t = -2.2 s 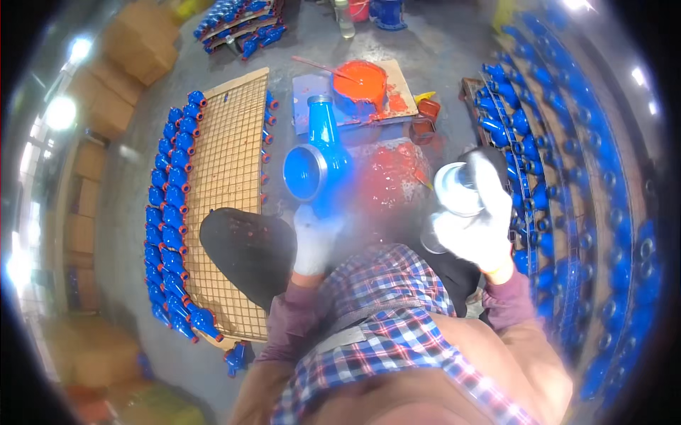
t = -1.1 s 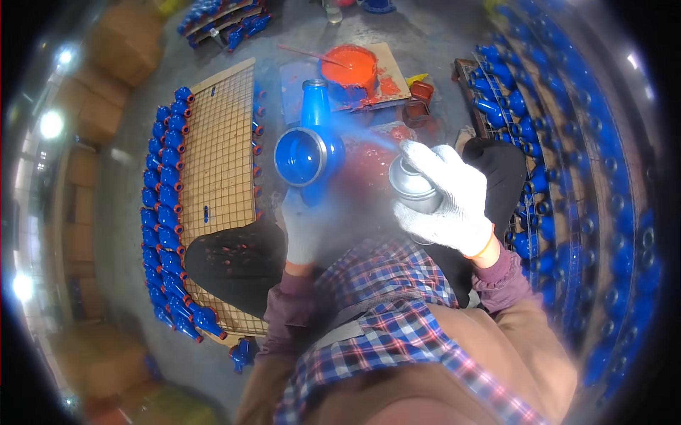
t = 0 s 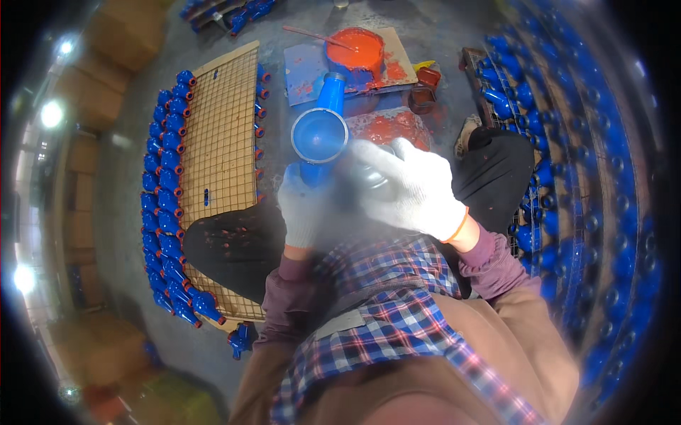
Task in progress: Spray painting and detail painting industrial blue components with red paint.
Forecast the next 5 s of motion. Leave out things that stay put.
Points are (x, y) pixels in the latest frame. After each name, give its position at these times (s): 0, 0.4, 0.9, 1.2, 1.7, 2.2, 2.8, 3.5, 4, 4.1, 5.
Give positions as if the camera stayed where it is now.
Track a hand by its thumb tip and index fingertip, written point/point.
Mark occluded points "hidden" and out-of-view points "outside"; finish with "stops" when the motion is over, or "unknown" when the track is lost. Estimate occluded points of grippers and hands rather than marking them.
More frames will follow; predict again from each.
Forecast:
blue metal valve housing: (321, 132) (324, 135) (320, 136) (307, 137) (295, 146) (165, 261) (298, 344) (317, 326) (299, 336) (299, 336) hidden
silver spray paint can: (372, 181) (368, 189) (398, 182) (398, 193) (372, 182) (373, 126) (290, 139) (313, 141) hidden hidden hidden
left hand: (330, 175)/(312, 172) (325, 175)/(306, 173) (319, 175)/(301, 170) (304, 173)/(283, 166) (295, 184)/(277, 180) (203, 274)/(188, 279) (313, 329)/(319, 328) (337, 322)/(342, 323) (294, 353)/(295, 354) (261, 358)/(261, 360) (253, 421)/outside
right hand: (371, 195)/(355, 143) (368, 202)/(351, 155) (389, 196)/(383, 141) (386, 205)/(380, 150) (364, 189)/(355, 138) (344, 91)/(341, 49) (256, 118)/(234, 86) (266, 115)/(250, 87) (261, 114)/(243, 98) (262, 120)/(245, 105) (368, 120)/(365, 79)

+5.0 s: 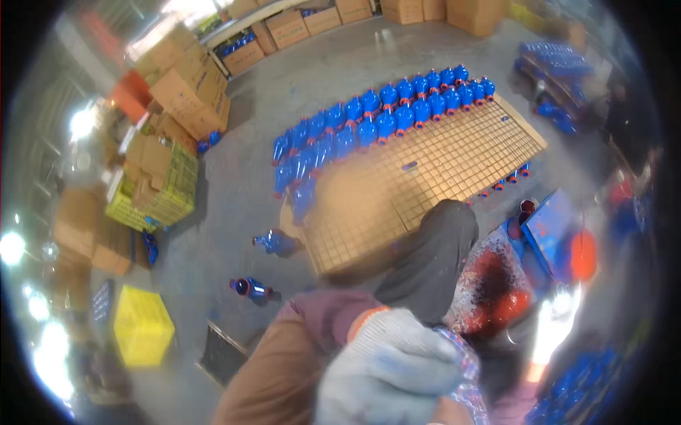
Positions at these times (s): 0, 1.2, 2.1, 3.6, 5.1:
silver spray paint can: hidden (586, 327) outside outside hidden
small dark brown container: (560, 326) (560, 326) (560, 326) (560, 326) (568, 343)
left hand: outside (517, 390)/(551, 374) (477, 399)/(493, 401) (489, 218)/(494, 206) (448, 200)/(449, 188)
right hand: (548, 304)/(574, 286) (546, 317)/(578, 305) outside (503, 419)/(514, 423) (558, 337)/(568, 351)

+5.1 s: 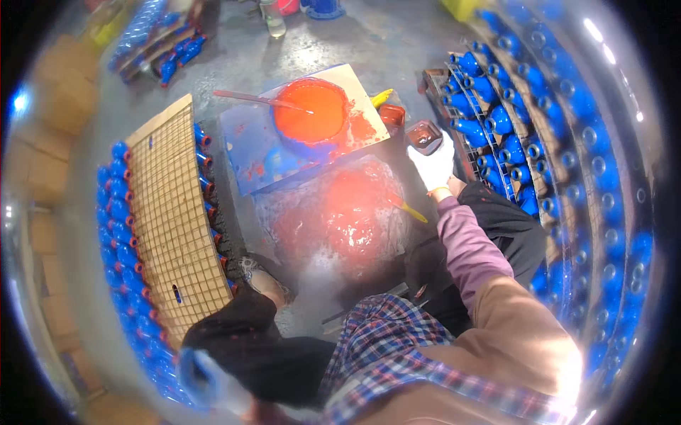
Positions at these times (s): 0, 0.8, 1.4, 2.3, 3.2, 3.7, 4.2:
small dark brown container: (424, 137) (362, 92) (380, 119) (395, 144) (389, 147) stops
left hand: (194, 355)/(181, 352) (205, 357)/(195, 354) (212, 342)/(200, 342) (208, 336)/(198, 339) unknown
right hand: (409, 149)/(434, 132) (364, 114)/(378, 69) (380, 121)/(406, 85) (387, 157)/(411, 139) (466, 156)/(470, 130) (634, 253)/(637, 249) unknown

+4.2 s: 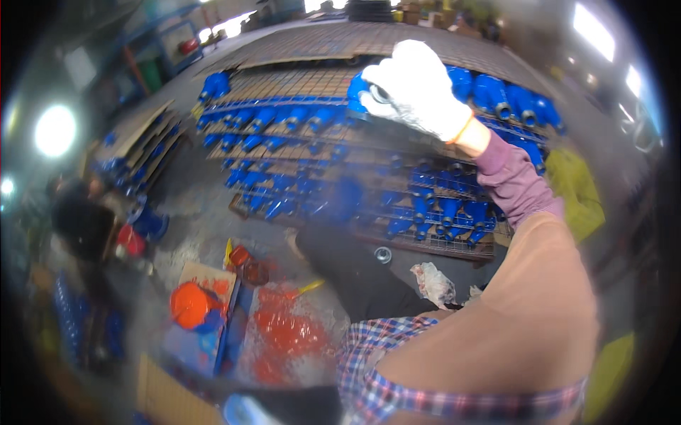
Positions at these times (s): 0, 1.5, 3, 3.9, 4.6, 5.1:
blue metal valve housing: (367, 96) (246, 371) (247, 354) (250, 387) (246, 389) (246, 392)
right hand: (369, 92)/(377, 81) (291, 365)/(271, 350) (283, 318)/(275, 333) (272, 361)/(263, 364) (498, 399)/(483, 409) (500, 410)/outside

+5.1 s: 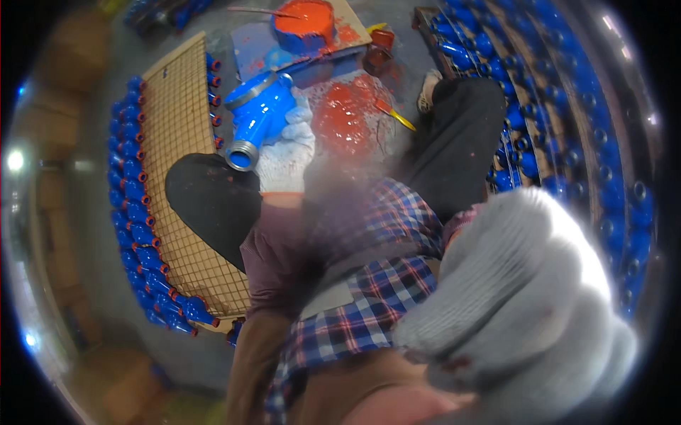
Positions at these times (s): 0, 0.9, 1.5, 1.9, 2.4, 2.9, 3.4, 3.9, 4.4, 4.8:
blue metal valve housing: (261, 113) (192, 85) (182, 95) (180, 101) (196, 115) (201, 140) (258, 105) (330, 115) (318, 114) (293, 95)
yellow-handled paintbrush: (396, 116) (396, 116) (398, 101) (412, 59) outside outside outside outside (371, 22) (363, 9)
left hand: (245, 117)/(285, 86) (174, 77)/(207, 43) (170, 88)/(205, 70) (166, 96)/(200, 73) (149, 124)/(203, 86) (153, 148)/(194, 118) (286, 119)/(251, 78) (327, 153)/(351, 137) (317, 129)/(307, 86) (321, 113)/(275, 85)
right hand: outside (404, 83)/(400, 84) (401, 118)/(400, 120) (408, 85)/(411, 88) (340, 10)/(351, 9) (342, 15)/(353, 16) (390, 30)/(380, 37) (331, 26)/(337, 35) (354, 57)/(349, 37) (356, 44)/(351, 31)

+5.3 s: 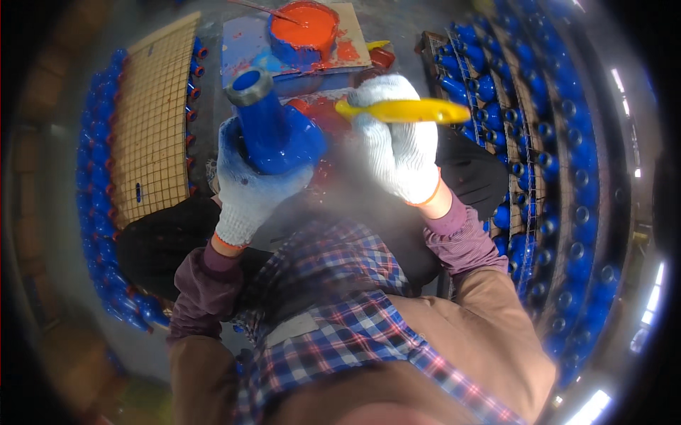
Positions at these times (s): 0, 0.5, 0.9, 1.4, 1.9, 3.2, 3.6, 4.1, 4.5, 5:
blue metal valve housing: (279, 136) (291, 135) (277, 126) (283, 136) (297, 150) (281, 113) (312, 154) (327, 153) (308, 167) (277, 149)
yellow-handled paintbrush: (378, 110) (394, 165) (390, 152) (379, 17) (339, 46) (430, 84) (412, 50) (362, 64) (397, 97) (377, 98)
left hand: (305, 163)/(259, 116) (239, 116)/(266, 103) (224, 116)/(277, 104) (299, 154)/(279, 122) (287, 174)/(283, 118) (290, 144)/(265, 106) (307, 124)/(319, 114) (320, 185)/(319, 128) (305, 153)/(308, 136) (276, 144)/(316, 136)
right hand: (351, 119)/(350, 98) (370, 164)/(362, 144) (382, 153)/(369, 144) (374, 14)/(380, 16) (329, 63)/(341, 59) (430, 91)/(432, 72) (410, 47)/(411, 44) (353, 73)/(362, 68) (387, 102)/(389, 88) (379, 108)/(379, 88)

